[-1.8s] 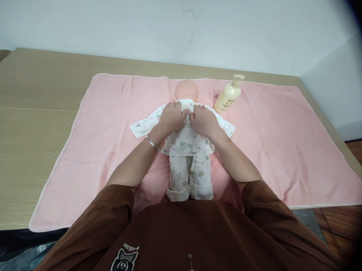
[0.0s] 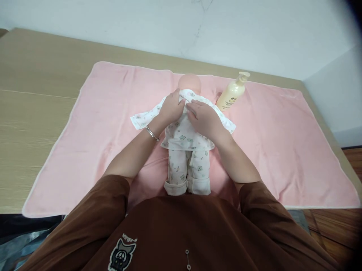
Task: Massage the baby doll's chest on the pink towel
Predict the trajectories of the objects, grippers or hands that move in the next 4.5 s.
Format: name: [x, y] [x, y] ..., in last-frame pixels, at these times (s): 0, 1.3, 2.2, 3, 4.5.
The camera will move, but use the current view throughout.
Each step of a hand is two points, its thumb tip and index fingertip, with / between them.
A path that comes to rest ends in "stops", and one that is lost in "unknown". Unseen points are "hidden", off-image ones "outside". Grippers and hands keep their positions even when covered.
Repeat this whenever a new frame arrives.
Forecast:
left hand: [186, 99]/[185, 90] [178, 80]/[172, 57] [213, 63]/[225, 68] [189, 80]/[205, 79] [163, 70]/[178, 65]
right hand: [190, 111]/[186, 104] [181, 114]/[176, 105] [238, 88]/[239, 68] [229, 89]/[240, 72] [214, 85]/[221, 64]

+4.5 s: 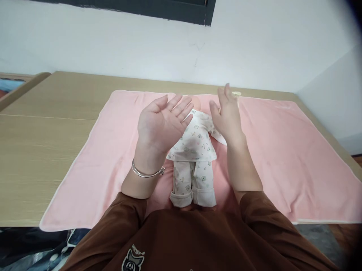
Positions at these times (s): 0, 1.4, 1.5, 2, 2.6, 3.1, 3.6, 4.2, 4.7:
left hand: [169, 98]/[180, 92] [196, 120]/[218, 108] [198, 120]/[224, 110] [134, 102]/[179, 78] [201, 127]/[224, 116] [145, 130]/[180, 101] unknown
right hand: [210, 104]/[215, 87] [202, 159]/[177, 116] [206, 152]/[186, 107] [152, 228]/[123, 222] [179, 151]/[181, 109] [152, 230]/[131, 202] [189, 161]/[181, 124] [185, 127]/[180, 120] [189, 126]/[194, 116]

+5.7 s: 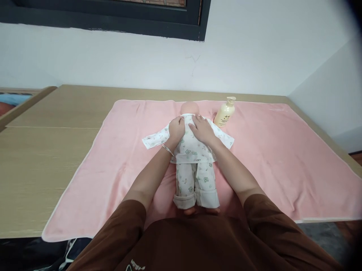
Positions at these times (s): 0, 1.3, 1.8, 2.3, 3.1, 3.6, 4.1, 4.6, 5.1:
left hand: [181, 119]/[185, 118] [185, 121]/[186, 117] [185, 121]/[185, 117] [190, 124]/[186, 122] stops
right hand: [189, 124]/[191, 117] [188, 132]/[192, 117] [184, 135]/[191, 117] [194, 123]/[198, 116] [195, 121]/[197, 119] [195, 125]/[195, 128] [194, 122]/[195, 121] [193, 122]/[195, 119] [193, 122]/[195, 117]

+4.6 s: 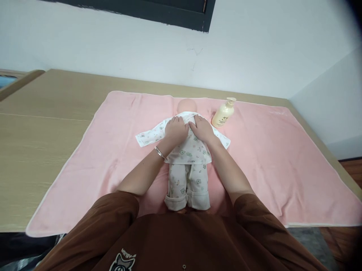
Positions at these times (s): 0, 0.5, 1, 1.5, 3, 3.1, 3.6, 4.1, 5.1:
right hand: [190, 121]/[193, 117] [190, 121]/[193, 115] [191, 122]/[192, 122] [191, 122]/[194, 114] [191, 123]/[194, 120] [191, 122]/[196, 118] [191, 127]/[196, 126] [190, 124]/[193, 125] [190, 121]/[194, 119]

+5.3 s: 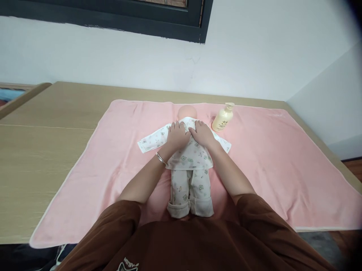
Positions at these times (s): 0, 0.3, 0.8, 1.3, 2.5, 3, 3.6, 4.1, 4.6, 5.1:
right hand: [190, 128]/[195, 122] [190, 132]/[193, 123] [189, 129]/[193, 122] [190, 128]/[195, 121] [191, 129]/[193, 121] [192, 133]/[190, 130] [193, 129]/[195, 121] [192, 131]/[194, 130] [191, 130]/[195, 121] [191, 129]/[194, 121]

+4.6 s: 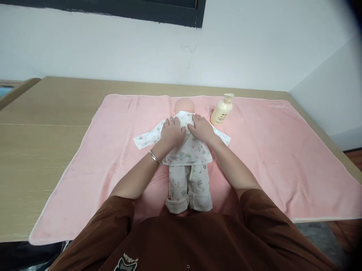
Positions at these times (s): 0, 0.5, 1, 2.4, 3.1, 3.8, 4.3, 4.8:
left hand: [183, 128]/[177, 118] [182, 127]/[178, 119] [183, 125]/[177, 117] [184, 126]/[179, 117] [180, 122]/[179, 117] [168, 108]/[170, 105] [164, 106]/[168, 104] [172, 108]/[176, 107]
right hand: [189, 124]/[192, 115] [188, 123]/[192, 115] [189, 127]/[192, 119] [189, 124]/[191, 117] [188, 125]/[190, 116] [179, 131]/[179, 119] [177, 135]/[177, 122] [194, 120]/[191, 111]

